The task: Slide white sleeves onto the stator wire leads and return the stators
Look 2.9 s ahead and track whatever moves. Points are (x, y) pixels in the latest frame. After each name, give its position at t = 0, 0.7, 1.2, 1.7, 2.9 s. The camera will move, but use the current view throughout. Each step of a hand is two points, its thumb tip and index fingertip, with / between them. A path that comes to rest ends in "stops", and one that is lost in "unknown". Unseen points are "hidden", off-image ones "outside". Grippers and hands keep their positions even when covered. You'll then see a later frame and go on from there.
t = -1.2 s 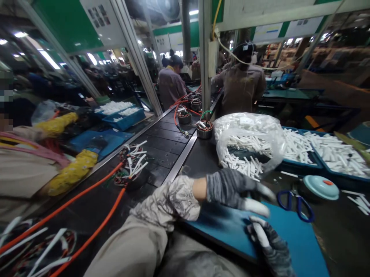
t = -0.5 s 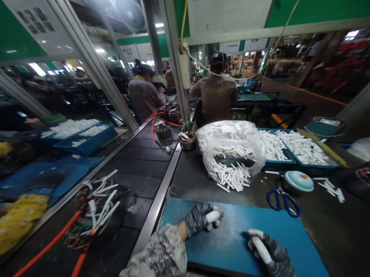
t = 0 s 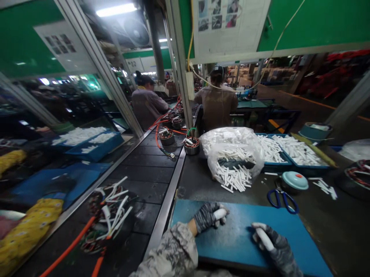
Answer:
left hand: (227, 211)/(227, 215) (227, 213)/(228, 214) (230, 215)/(228, 214) (232, 215)/(229, 214) (227, 204)/(221, 204)

